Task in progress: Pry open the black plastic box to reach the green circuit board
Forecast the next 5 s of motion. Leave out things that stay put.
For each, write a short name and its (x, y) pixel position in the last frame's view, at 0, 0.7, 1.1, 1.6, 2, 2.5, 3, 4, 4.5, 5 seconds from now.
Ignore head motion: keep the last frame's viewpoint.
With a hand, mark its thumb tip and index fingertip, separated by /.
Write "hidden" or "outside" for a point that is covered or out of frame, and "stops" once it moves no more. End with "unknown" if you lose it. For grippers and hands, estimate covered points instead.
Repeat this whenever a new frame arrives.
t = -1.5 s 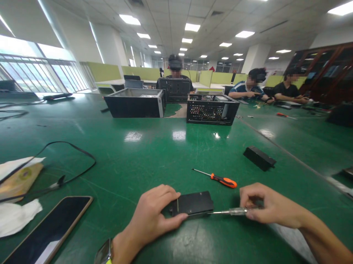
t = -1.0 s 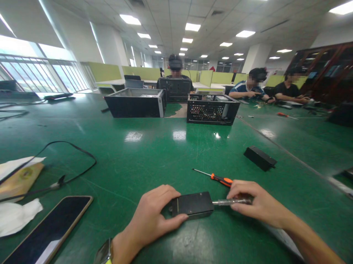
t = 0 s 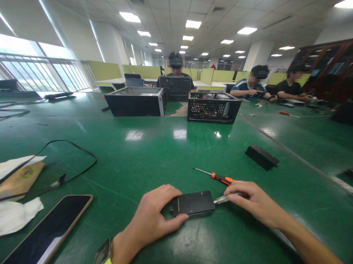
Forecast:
black plastic box lid: (194, 202) (194, 202) (194, 201) (194, 202) (194, 202) (194, 203) (166, 223) outside (147, 231) (193, 204)
clear-handled tester screwdriver: (223, 199) (224, 200) (224, 198) (223, 199) (224, 199) (227, 199) (215, 193) stops
left hand: (185, 214)/(184, 200) (186, 213)/(186, 198) (186, 213)/(186, 199) (187, 214)/(186, 198) (186, 216)/(187, 197) (177, 212)/(175, 182) unknown
right hand: (227, 196)/(225, 201) (225, 194)/(233, 207) (225, 188)/(233, 205) (222, 190)/(233, 205) (223, 192)/(220, 194) (270, 183)/(262, 162) (221, 218)/(222, 184) (221, 216)/(219, 186) (221, 213)/(220, 185) (222, 210)/(220, 185)

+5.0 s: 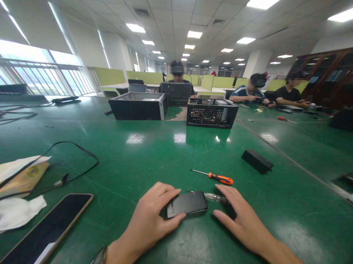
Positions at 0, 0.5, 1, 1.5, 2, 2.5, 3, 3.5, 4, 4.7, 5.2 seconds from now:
black plastic box: (189, 208) (189, 208) (187, 208) (188, 207) (235, 163) (245, 169) (232, 151) stops
black plastic box: (257, 162) (257, 162) (257, 162) (257, 162) (257, 162) (257, 162) (259, 162) (199, 185) (181, 210) stops
black plastic box lid: (187, 204) (187, 204) (186, 204) (187, 204) (237, 159) (246, 165) (233, 148) stops
black plastic box lid: (259, 158) (259, 158) (259, 158) (259, 158) (259, 158) (259, 158) (260, 158) (200, 178) (182, 206) stops
orange and black screwdriver: (218, 177) (218, 177) (218, 177) (218, 177) (218, 177) (218, 177) (218, 177) (218, 177) (219, 180) (230, 183) (230, 182)
left hand: (181, 214)/(183, 194) (184, 217)/(181, 192) (180, 217)/(177, 190) (182, 221)/(178, 192) (164, 195)/(166, 184) (165, 194)/(167, 186) (166, 195)/(169, 187) (177, 209)/(169, 175) (178, 216)/(177, 197) (176, 215)/(176, 200) (178, 216)/(177, 200)
right hand: (216, 212)/(216, 188) (212, 221)/(209, 195) (193, 217)/(189, 196) (193, 219)/(191, 191) (237, 166)/(244, 165) (244, 171)/(250, 187) (258, 166)/(272, 165) (210, 190)/(212, 174) (221, 186)/(221, 178) (235, 178)/(232, 178) (233, 177)/(231, 178)

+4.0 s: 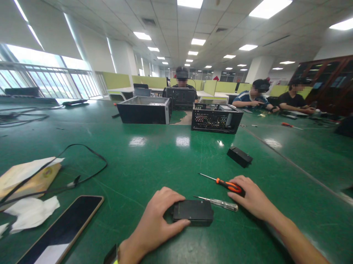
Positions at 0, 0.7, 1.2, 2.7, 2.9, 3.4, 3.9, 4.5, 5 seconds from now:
clear-handled tester screwdriver: (221, 203) (221, 203) (221, 203) (221, 203) (221, 203) (221, 203) (218, 201) (235, 214) (232, 208)
orange and black screwdriver: (227, 186) (239, 189) (239, 188) (209, 188) (219, 196) (232, 185) (229, 187) stops
left hand: (188, 221)/(186, 202) (186, 220)/(185, 205) (187, 220)/(186, 205) (189, 222)/(187, 206) (189, 223)/(187, 206) (187, 221)/(188, 204) (188, 218)/(188, 203) (188, 215)/(188, 201) (188, 214)/(187, 200)
right hand: (228, 192)/(228, 184) (243, 184)/(240, 184) (242, 183)/(239, 184) (209, 185)/(212, 189) (215, 199)/(218, 197) (235, 186)/(232, 180) (228, 207)/(224, 207) (242, 216)/(238, 221) (239, 210)/(237, 215)

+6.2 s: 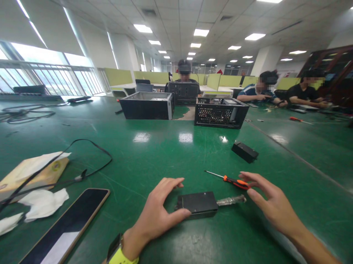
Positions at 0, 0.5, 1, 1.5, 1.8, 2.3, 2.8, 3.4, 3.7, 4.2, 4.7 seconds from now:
black plastic box: (197, 205) (197, 205) (197, 205) (197, 205) (197, 205) (197, 205) (196, 208) (196, 206) (229, 180) (286, 170) (285, 169)
black plastic box lid: (197, 202) (197, 202) (197, 202) (197, 202) (154, 161) (182, 176) (195, 204) (197, 203) (229, 175) (288, 165) (287, 165)
clear-handled tester screwdriver: (228, 201) (228, 201) (223, 202) (222, 201) (222, 201) (227, 201) (241, 192) (217, 205) (256, 184) hidden hidden
left hand: (189, 210)/(185, 181) (63, 179)/(91, 178) (29, 204)/(54, 195) (152, 170)/(143, 167) (159, 165)/(148, 161) (177, 186)/(178, 168) (191, 216)/(195, 196) (191, 212)/(192, 195) (186, 209)/(183, 185) (185, 202)/(184, 185) (185, 201)/(185, 187)
right hand: (247, 189)/(240, 175) (309, 218)/(322, 169) (227, 230)/(233, 199) (226, 229)/(234, 199) (224, 230)/(234, 198) (221, 207)/(216, 187) (229, 194)/(225, 190) (203, 224)/(200, 194) (237, 188)/(236, 174) (290, 166)/(299, 169) (285, 168)/(294, 171)

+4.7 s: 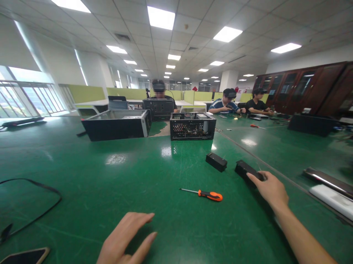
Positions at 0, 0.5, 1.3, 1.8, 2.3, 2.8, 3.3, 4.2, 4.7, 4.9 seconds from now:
black plastic box: (216, 162) (216, 162) (214, 163) (199, 189) (171, 239) stops
black plastic box lid: (217, 159) (217, 159) (214, 159) (200, 185) (171, 235) stops
orange and black screwdriver: (207, 195) (207, 195) (207, 195) (207, 195) (207, 195) (207, 195) (207, 195) (206, 196) (218, 196) (219, 196)
right hand: (250, 172)/(257, 173) (250, 169)/(263, 168) (217, 166)/(220, 161) (215, 192)/(216, 182) (247, 168)/(252, 167) (248, 167)/(255, 167) (246, 168)/(254, 167) (209, 202)/(206, 191) (221, 185)/(219, 190) (222, 186)/(221, 192)

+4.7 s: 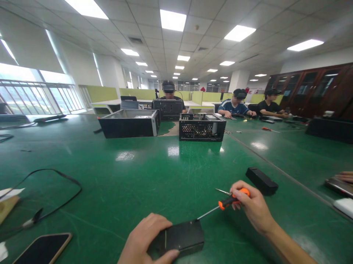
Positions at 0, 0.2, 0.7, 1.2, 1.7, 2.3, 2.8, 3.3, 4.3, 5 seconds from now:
orange and black screwdriver: (231, 200) (232, 200) (229, 203) (229, 203) (223, 199) (205, 193) (192, 210) (193, 209) (191, 212) (206, 215)
right hand: (232, 189)/(230, 194) (234, 190)/(232, 196) (233, 192)/(231, 199) (232, 193)/(232, 201) (224, 190)/(227, 197) (200, 185)/(205, 192) (191, 199)/(196, 206) (191, 200)/(197, 206) (191, 206)/(196, 209) (212, 220)/(210, 218)

